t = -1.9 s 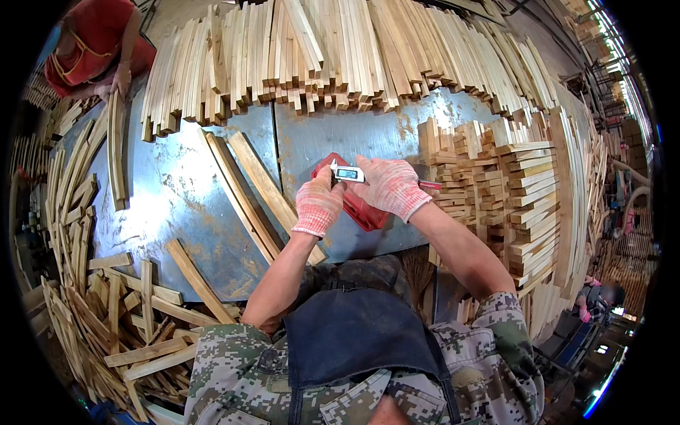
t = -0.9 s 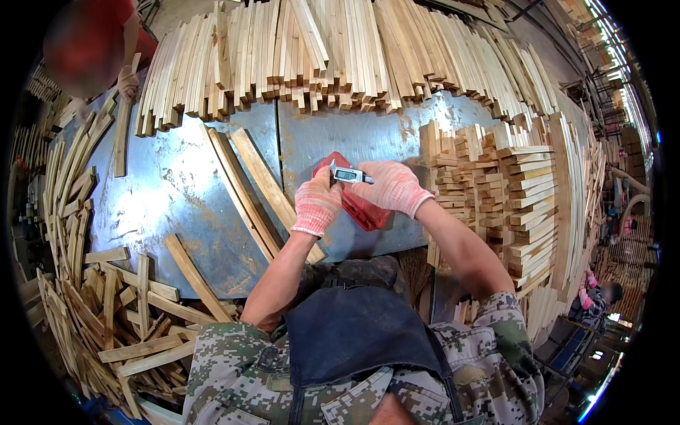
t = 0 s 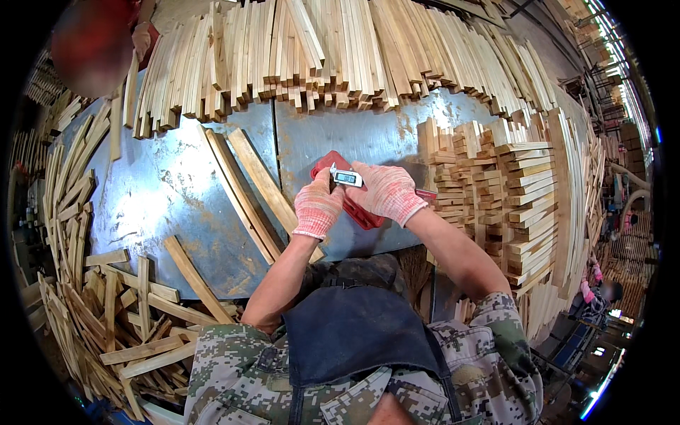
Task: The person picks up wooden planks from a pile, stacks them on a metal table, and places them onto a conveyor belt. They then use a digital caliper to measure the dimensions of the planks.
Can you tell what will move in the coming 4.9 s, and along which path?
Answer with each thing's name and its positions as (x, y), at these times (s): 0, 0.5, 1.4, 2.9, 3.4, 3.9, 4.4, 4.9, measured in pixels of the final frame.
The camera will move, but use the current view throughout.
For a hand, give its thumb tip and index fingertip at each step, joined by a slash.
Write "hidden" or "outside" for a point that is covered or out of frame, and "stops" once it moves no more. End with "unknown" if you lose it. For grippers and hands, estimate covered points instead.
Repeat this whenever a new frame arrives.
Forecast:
digital caliper: (350, 178) (350, 179) (356, 178) (360, 182) (356, 196) (350, 189) (346, 189) (361, 190)
left hand: (340, 186)/(330, 174) (340, 184)/(332, 180) (350, 186)/(335, 183) (332, 183)/(335, 192) (307, 185)/(352, 206) (311, 182)/(334, 208) (307, 184)/(332, 207) (337, 189)/(338, 201)
right hand: (356, 191)/(363, 174) (356, 191)/(367, 174) (363, 188)/(370, 173) (367, 193)/(369, 164) (363, 210)/(360, 178) (355, 205)/(360, 171) (353, 204)/(363, 177) (372, 205)/(372, 174)

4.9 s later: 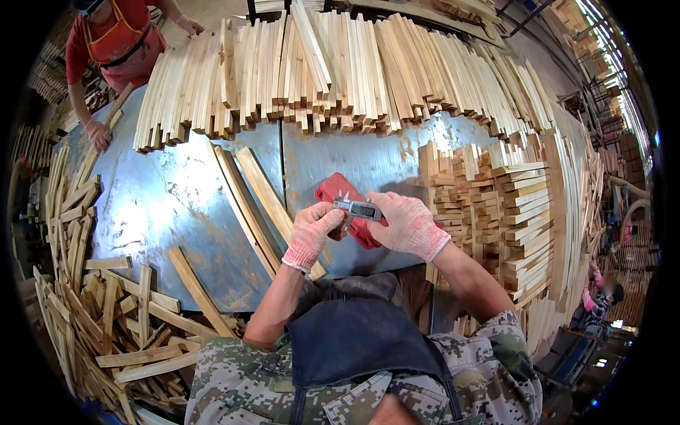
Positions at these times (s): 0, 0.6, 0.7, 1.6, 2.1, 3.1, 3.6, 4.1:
digital caliper: (363, 210) (372, 233) (372, 233) (360, 214) (358, 213) (358, 201) (372, 209) (376, 221)
left hand: (341, 210)/(342, 220) (351, 226)/(350, 233) (350, 226)/(349, 233) (352, 221)/(350, 224) (342, 213)/(347, 220) (335, 206)/(351, 219) (356, 232)/(371, 234) (346, 206)/(352, 207)
right hand: (374, 225)/(374, 196) (361, 218)/(343, 199) (362, 217)/(344, 198) (356, 223)/(345, 202) (369, 216)/(362, 189) (367, 213)/(357, 183) (383, 226)/(377, 188) (387, 238)/(381, 201)

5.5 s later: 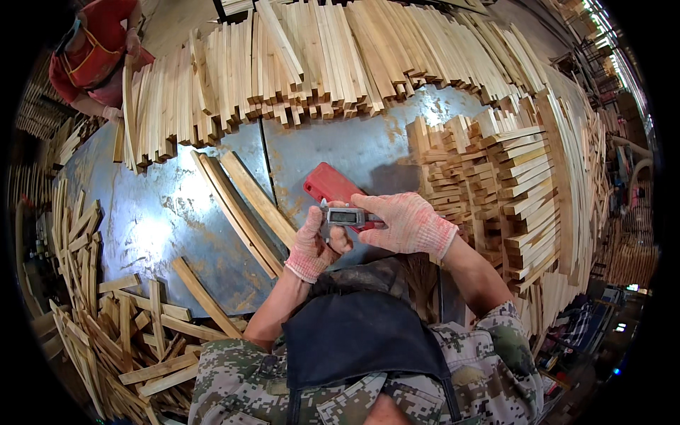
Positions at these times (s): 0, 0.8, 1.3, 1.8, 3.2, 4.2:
digital caliper: (346, 217) (348, 215) (343, 213) (342, 211) (335, 200) (324, 194)
left hand: (305, 209)/(338, 207) (316, 202)/(335, 201) (313, 201)/(333, 201) (316, 201)/(332, 202) (310, 189)/(324, 191) (298, 183)/(312, 184)
right hand: (367, 237)/(359, 199) (361, 224)/(364, 217) (355, 222)/(359, 218) (355, 220)/(355, 217) (345, 209)/(347, 210) (344, 202)/(347, 194)

